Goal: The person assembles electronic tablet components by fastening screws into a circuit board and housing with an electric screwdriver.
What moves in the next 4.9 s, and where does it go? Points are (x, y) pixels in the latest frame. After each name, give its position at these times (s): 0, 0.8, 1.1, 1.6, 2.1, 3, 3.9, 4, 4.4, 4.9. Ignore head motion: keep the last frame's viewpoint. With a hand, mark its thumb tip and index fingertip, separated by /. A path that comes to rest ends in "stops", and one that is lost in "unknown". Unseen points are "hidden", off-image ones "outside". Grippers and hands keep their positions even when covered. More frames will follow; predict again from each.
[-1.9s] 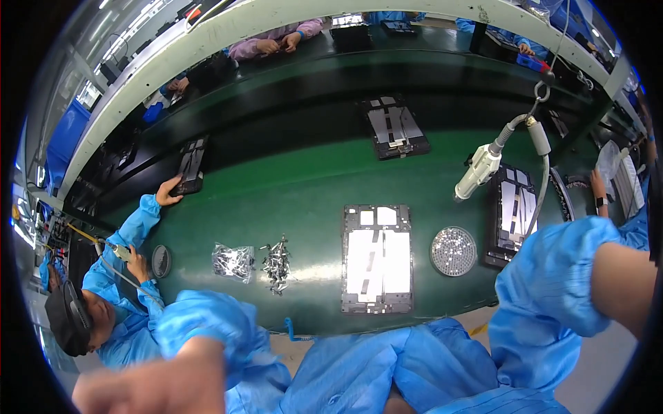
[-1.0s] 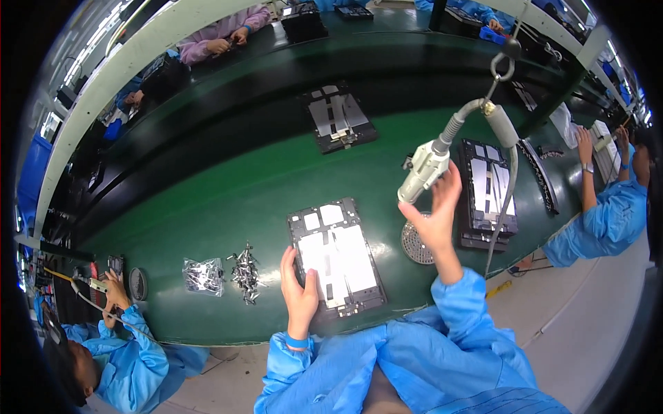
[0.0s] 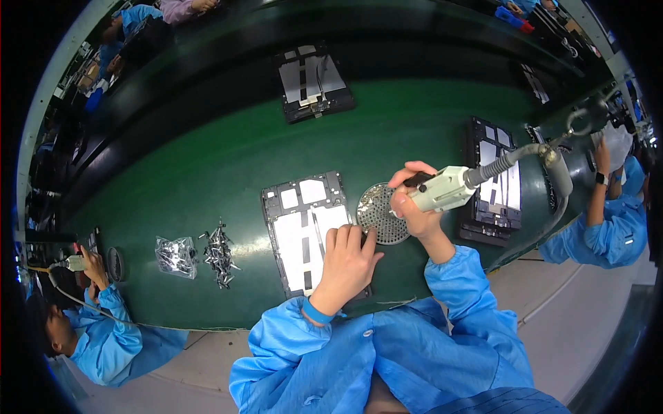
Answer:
white electric screwdriver: (443, 189) (423, 185) (424, 182) (424, 184) (414, 187) (411, 181) (394, 170) (398, 168) (400, 161) (334, 154)
small black and silver component: hidden hidden hidden hidden hidden hidden (258, 242) (262, 226) (274, 190) (280, 192)
left hand: (376, 255)/(376, 234) (381, 254)/(376, 221) (381, 253)/(379, 220) (382, 251)/(381, 219) (380, 250)/(383, 224) (368, 260)/(371, 238) (252, 245)/(248, 238) (263, 230)/(261, 219) (266, 192)/(267, 188) (274, 189)/(273, 184)
right hand: (398, 195)/(406, 163) (393, 196)/(402, 165) (393, 196)/(402, 165) (388, 198)/(398, 170) (380, 206)/(391, 173) (404, 180)/(418, 144) (391, 164)/(405, 130) (392, 164)/(406, 131) (390, 164)/(404, 129) (359, 166)/(371, 127)

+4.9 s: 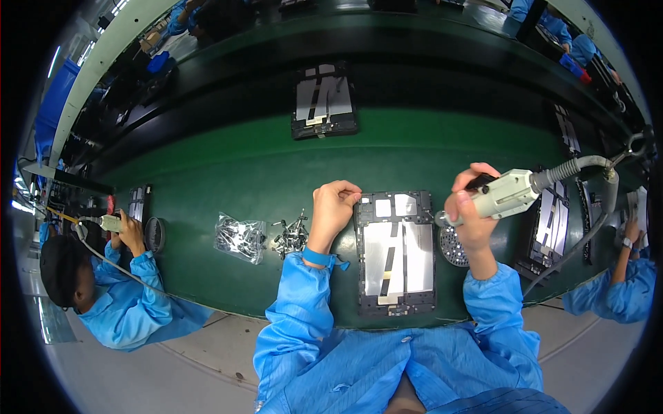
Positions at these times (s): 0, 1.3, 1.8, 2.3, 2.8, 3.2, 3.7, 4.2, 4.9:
white electric screwdriver: (503, 195) (410, 188) (400, 193) (395, 196) (528, 159) (563, 169) (575, 179) (538, 231) (516, 224)
black and silver tablet housing: (396, 253) (396, 253) (396, 253) (396, 253) (403, 249) (378, 98) (392, 99) stops
black and silver tablet housing: (323, 99) (323, 99) (323, 99) (323, 99) (323, 99) (323, 99) (274, 106) (335, 118) (419, 259)
left hand: (359, 195)/(358, 190) (361, 212)/(361, 210) (359, 212)/(359, 209) (357, 209)/(356, 206) (397, 316)/(407, 295) (367, 150)/(376, 131) (258, 130)/(249, 138) (279, 154)/(281, 154) (369, 300)/(354, 273)
right hand: (459, 193)/(474, 162) (365, 193)/(378, 162) (354, 200)/(360, 170) (350, 200)/(358, 172) (489, 139)/(506, 109) (543, 142)/(554, 121) (548, 151)/(561, 132) (502, 226)/(523, 199) (482, 223)/(500, 198)

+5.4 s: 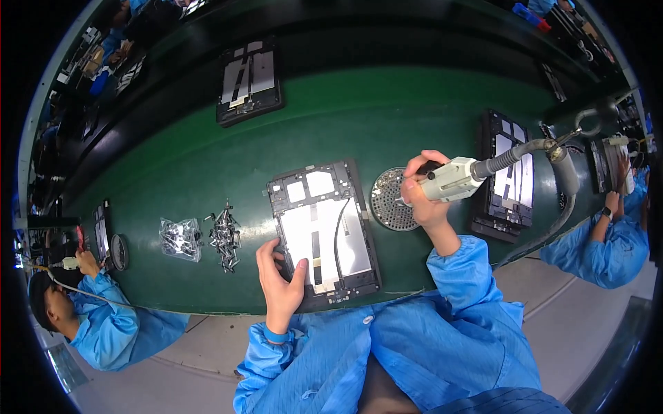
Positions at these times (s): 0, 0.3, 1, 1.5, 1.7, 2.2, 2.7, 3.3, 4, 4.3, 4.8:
white electric screwdriver: (450, 179) (450, 182) (447, 191) (449, 185) (449, 184) (458, 185) (453, 180) (470, 179) (479, 184) (483, 186) (487, 185)
left hand: (303, 263)/(278, 241) (302, 263)/(278, 241) (299, 250)/(273, 229) (302, 247)/(277, 226) (300, 246)/(276, 225) (268, 242)/(262, 234) (288, 244)/(284, 239) (359, 235)/(354, 216) (369, 229)/(366, 224) (382, 218)/(386, 203) (372, 236)/(369, 226)
right hand: (406, 182)/(424, 151) (406, 185)/(423, 153) (400, 195)/(419, 157) (402, 191)/(428, 149) (403, 187)/(428, 147) (413, 190)/(436, 140) (402, 184)/(426, 135) (422, 181)/(442, 130) unknown

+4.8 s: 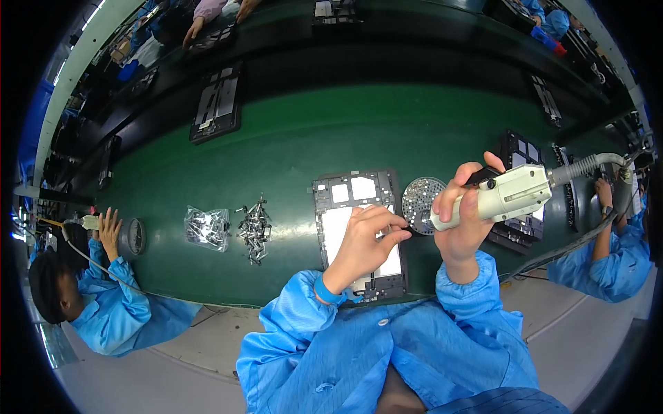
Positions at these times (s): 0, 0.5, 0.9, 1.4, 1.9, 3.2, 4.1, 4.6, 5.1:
white electric screwdriver: (511, 193) (508, 196) (508, 198) (517, 201) (481, 204) (474, 211) (471, 220) (478, 205) (496, 198)
left hand: (404, 237)/(403, 228) (406, 235)/(403, 230) (400, 234)/(400, 227) (411, 220)/(412, 214) (405, 239)/(412, 220) (409, 249)/(413, 228) (409, 248)/(414, 228) unknown
right hand: (472, 193)/(487, 151) (468, 197)/(481, 153) (469, 198)/(482, 153) (473, 194)/(497, 160) (444, 203)/(465, 174) (433, 210)/(452, 184) (423, 228)/(443, 192) (442, 212)/(463, 170) (459, 197)/(481, 161)

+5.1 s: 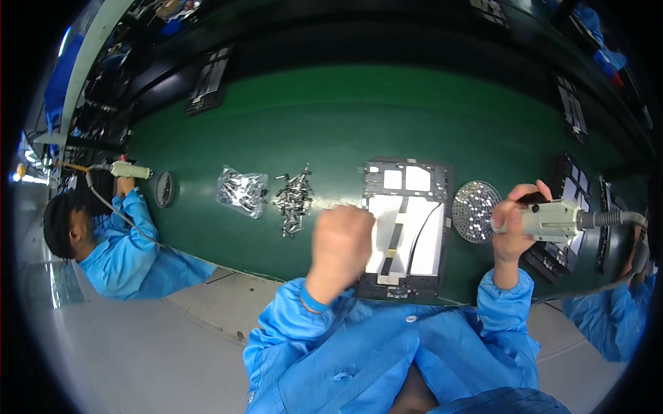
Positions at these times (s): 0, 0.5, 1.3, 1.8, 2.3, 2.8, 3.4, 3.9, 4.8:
white electric screwdriver: (547, 220) (546, 217) (543, 212) (541, 209) (455, 156) (413, 147) (406, 150) (394, 160) (611, 198)
small black and silver component: hidden hidden (357, 169) (367, 166) (370, 178) hidden hidden hidden hidden
left hand: (367, 226)/(367, 224) (303, 172)/(298, 169) (351, 167)/(353, 164) (362, 161)/(362, 159) (361, 174)/(362, 175) (362, 179)/(364, 178) (363, 179)/(365, 179) (364, 176)/(365, 179) (394, 308)/(403, 283)

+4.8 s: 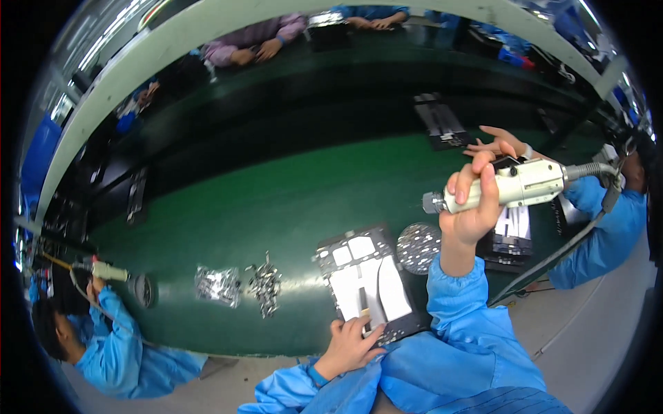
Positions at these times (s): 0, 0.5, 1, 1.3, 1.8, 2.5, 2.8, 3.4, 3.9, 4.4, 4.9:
white electric screwdriver: (523, 184) (602, 213) (617, 243) (615, 239) (616, 242) (609, 217) (531, 214) (472, 230) (459, 232) (456, 234) (475, 228)
black and silver tablet housing: (368, 287) (357, 190) (453, 124) stops
black and silver tablet housing: (511, 220) (511, 220) (511, 220) (506, 212) (509, 213) (441, 208) (351, 264) (360, 281) stops
left hand: (383, 352)/(383, 329) (325, 251)/(330, 232) (391, 190)/(388, 177) (490, 241)/(469, 234) (507, 240)/(482, 225) (416, 244)/(398, 225) (333, 306)/(309, 274) (340, 309)/(320, 280) (340, 302)/(323, 277) (339, 302)/(325, 279) (406, 276)/(404, 260)
right hand: (487, 168)/(500, 141) (585, 192)/(596, 179) (603, 211)/(618, 206) (600, 207)/(615, 201) (603, 210)/(618, 206) (587, 203)/(597, 174) (500, 217)/(513, 187) (437, 236)/(449, 206) (424, 239)/(435, 211) (422, 240)/(432, 212) (435, 237)/(450, 204)

